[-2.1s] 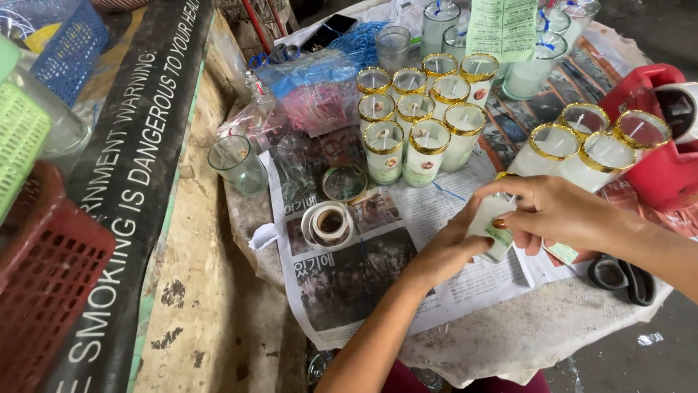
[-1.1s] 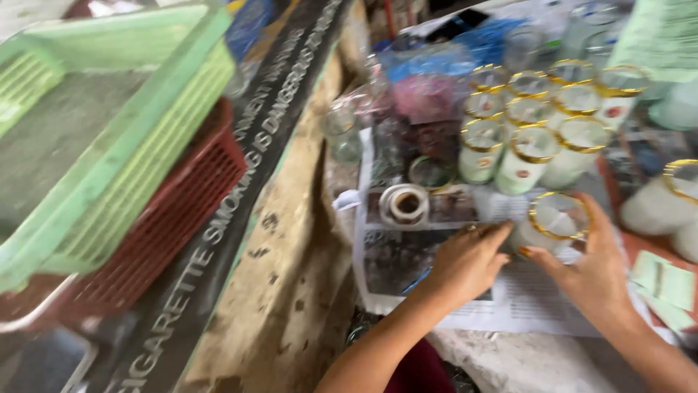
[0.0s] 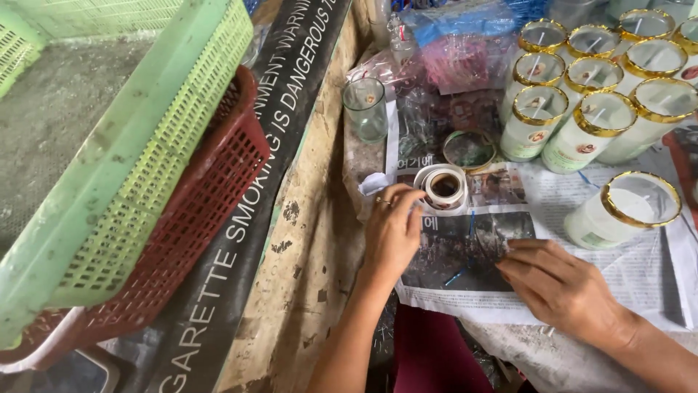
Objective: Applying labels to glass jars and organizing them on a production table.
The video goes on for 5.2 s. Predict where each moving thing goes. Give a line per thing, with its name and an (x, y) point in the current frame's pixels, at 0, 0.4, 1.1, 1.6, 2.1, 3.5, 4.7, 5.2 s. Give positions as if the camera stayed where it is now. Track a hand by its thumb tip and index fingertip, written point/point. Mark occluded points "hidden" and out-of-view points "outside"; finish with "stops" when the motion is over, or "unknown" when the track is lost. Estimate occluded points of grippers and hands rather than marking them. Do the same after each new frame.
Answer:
gold-rimmed glass candle jar: (622, 211) (622, 211) (622, 211) (622, 211) (622, 211) (622, 211) (603, 231) (618, 240)
white roll of stickers: (443, 188) (435, 189) (451, 194) (450, 190) (445, 188) (458, 189) stops
small round red-and-white sticker: hidden hidden hidden hidden hidden (681, 289) (622, 225) hidden
left hand: (415, 208)/(420, 194) (400, 208)/(404, 193) (424, 221)/(427, 213) (423, 222)/(424, 217) (439, 217)/(434, 210) (607, 247)/(564, 178) (595, 186)/(607, 195) (625, 212)/(640, 204)
right hand: (504, 276)/(498, 262) (429, 214)/(438, 201) (475, 215)/(475, 209) (453, 224)/(455, 214) (452, 209)/(447, 207) (686, 302)/(678, 292) (625, 230)/(625, 238) (625, 252)/(649, 189)

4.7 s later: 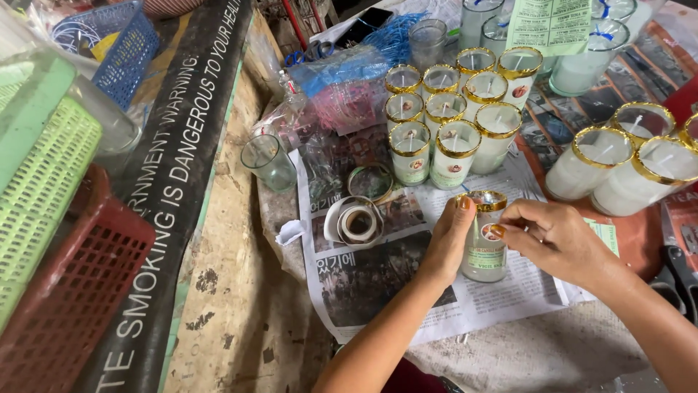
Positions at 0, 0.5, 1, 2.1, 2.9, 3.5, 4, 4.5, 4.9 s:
gold-rimmed glass candle jar: (484, 237) (492, 244) (610, 86) (528, 112) stops
gold-rimmed glass candle jar: (588, 163) (588, 163) (588, 163) (567, 187) (514, 224) (511, 225) (486, 221) (489, 212) (482, 211)
small green paper label: (602, 236) (602, 236) (602, 236) (602, 236) (602, 236) (630, 237) (499, 238) (497, 229) (482, 228)
small round red-and-white sticker: (492, 231) hidden hidden (535, 124) stops
left hand: (466, 201)/(482, 204) (486, 223)/(501, 210) (473, 216)/(477, 184) (476, 216)/(468, 189) (469, 210)/(461, 185) (502, 261)/(487, 198) (467, 211)/(481, 196) (490, 239)/(479, 189) (480, 238)/(468, 192)
right hand: (499, 233)/(502, 239) (503, 252)/(508, 195) (591, 114)/(648, 16) (575, 207)/(555, 152) (611, 259)/(587, 218) (663, 237)/(638, 214) (522, 241)/(523, 252) (512, 235)/(514, 244) (595, 238)/(590, 228)

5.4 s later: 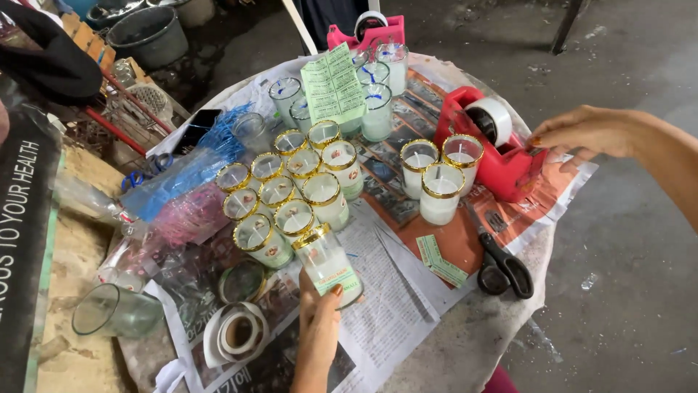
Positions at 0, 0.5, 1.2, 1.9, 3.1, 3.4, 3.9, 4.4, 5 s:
gold-rimmed glass candle jar: (327, 266) (324, 266) (336, 264) (345, 268) (345, 272) (359, 269) (364, 274) (372, 276) (367, 255)
small green paper label: (335, 282) (332, 284) (346, 279) (345, 284) (347, 290) (359, 284) (364, 287) (373, 286) (373, 281)
left hand: (339, 290)/(315, 252) (335, 287)/(314, 251) (345, 287)/(325, 246) (342, 291)/(353, 261) (346, 291)/(340, 254) (352, 289)/(340, 247) (347, 282)/(350, 244) (361, 299)/(360, 247) (368, 299)/(317, 241)
right hand: (537, 144)/(528, 149) (550, 154)/(547, 161) (392, 273)/(401, 281) (373, 280)/(375, 251) (554, 165)/(545, 167) (528, 199)/(516, 194) (362, 271)/(358, 278) (368, 269)/(355, 266) (387, 243)/(359, 200)

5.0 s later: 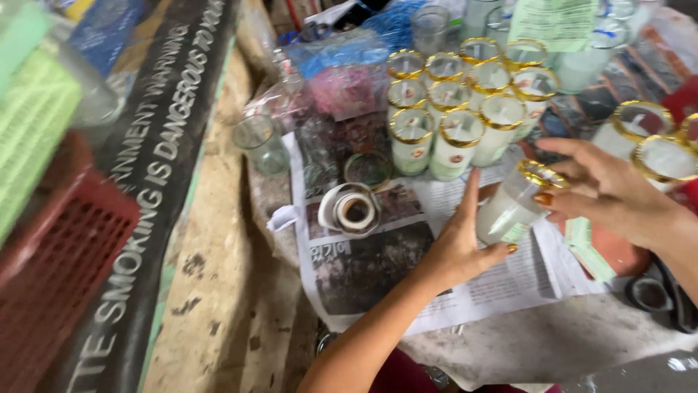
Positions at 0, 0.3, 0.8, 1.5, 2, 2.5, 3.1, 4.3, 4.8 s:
gold-rimmed glass candle jar: (517, 205) (496, 193) (488, 193) (488, 193) (488, 193) (488, 193) (488, 193) (488, 190) (490, 211)
small green paper label: (515, 233) hidden hidden hidden hidden hidden hidden hidden (492, 232)
small round red-and-white sticker: hidden hidden hidden hidden hidden hidden hidden (576, 226) (497, 209)
left hand: (508, 246)/(476, 167) (470, 231)/(455, 169) (321, 219)/(326, 205) (324, 236)/(323, 219) (360, 246)/(358, 241) (367, 247)/(363, 244) (361, 242)/(359, 241) (506, 200)/(483, 163) (471, 176)/(495, 167)
right hand: (553, 203)/(539, 145) (503, 212)/(509, 150) (366, 236)/(369, 222) (392, 222)/(370, 205) (384, 228)/(388, 224) (381, 234)/(377, 234) (379, 230)/(371, 234) (594, 238)/(589, 227) (515, 208)/(504, 215)

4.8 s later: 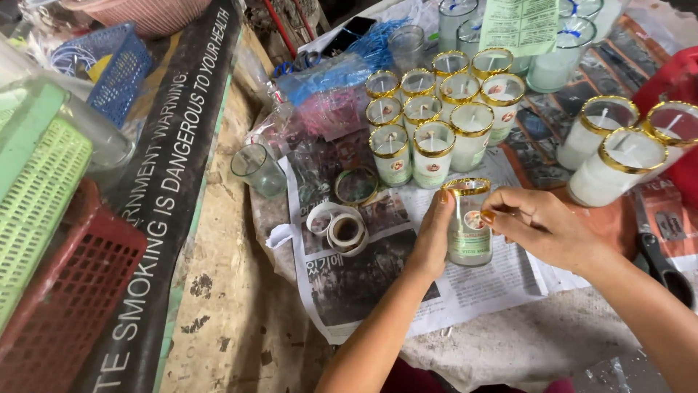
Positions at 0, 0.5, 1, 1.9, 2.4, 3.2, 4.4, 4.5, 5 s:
gold-rimmed glass candle jar: (470, 222) (465, 226) (465, 229) (522, 154) (513, 138) stops
gold-rimmed glass candle jar: (597, 130) (597, 130) (597, 130) (597, 130) (597, 130) (522, 201) (495, 223) (496, 222) (468, 205)
small green paper label: hidden hidden hidden (563, 228) (563, 228) hidden (573, 216) (579, 203) (472, 215)
small round red-and-white sticker: (474, 219) (473, 219) (468, 220) (499, 176) (516, 150) stops
left hand: (444, 191)/(470, 179) (443, 194)/(462, 203) (442, 196)/(463, 200) (451, 203)/(440, 173) (449, 201)/(429, 176) (438, 201)/(421, 173) (487, 262)/(474, 193) (502, 258)/(479, 198) (437, 203)/(465, 188)
right hand: (489, 218)/(481, 226) (480, 211)/(480, 221) (474, 219)/(480, 220) (511, 172)/(535, 108) (529, 143)/(550, 79) (538, 217)/(520, 174) (599, 207)/(580, 188) (609, 201)/(592, 181) (489, 215)/(498, 233)

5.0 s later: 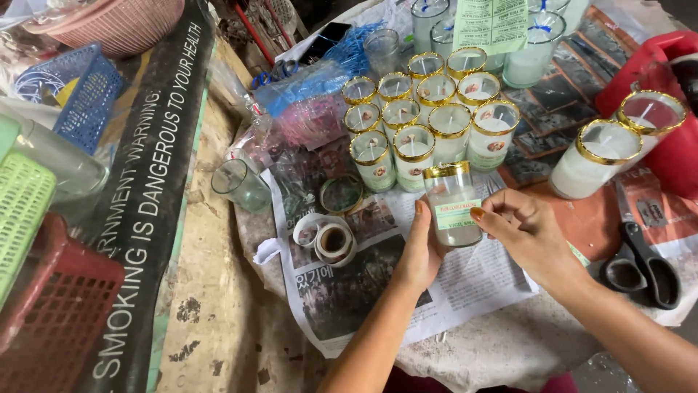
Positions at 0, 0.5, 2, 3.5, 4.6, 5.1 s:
gold-rimmed glass candle jar: (454, 204) (454, 202) (437, 207) (461, 216) (454, 218) (479, 220)
small green paper label: (458, 214) (460, 214) (439, 220) (448, 226) (450, 230) (475, 235)
left hand: (422, 205)/(450, 187) (460, 222)/(449, 187) (441, 226)/(427, 192) (450, 234)/(464, 215) (453, 234)/(457, 203) (462, 226)/(462, 193)
right hand: (474, 213)/(484, 231) (475, 214)/(480, 230) outside (567, 210)/(573, 197) outside (519, 233)/(503, 235)

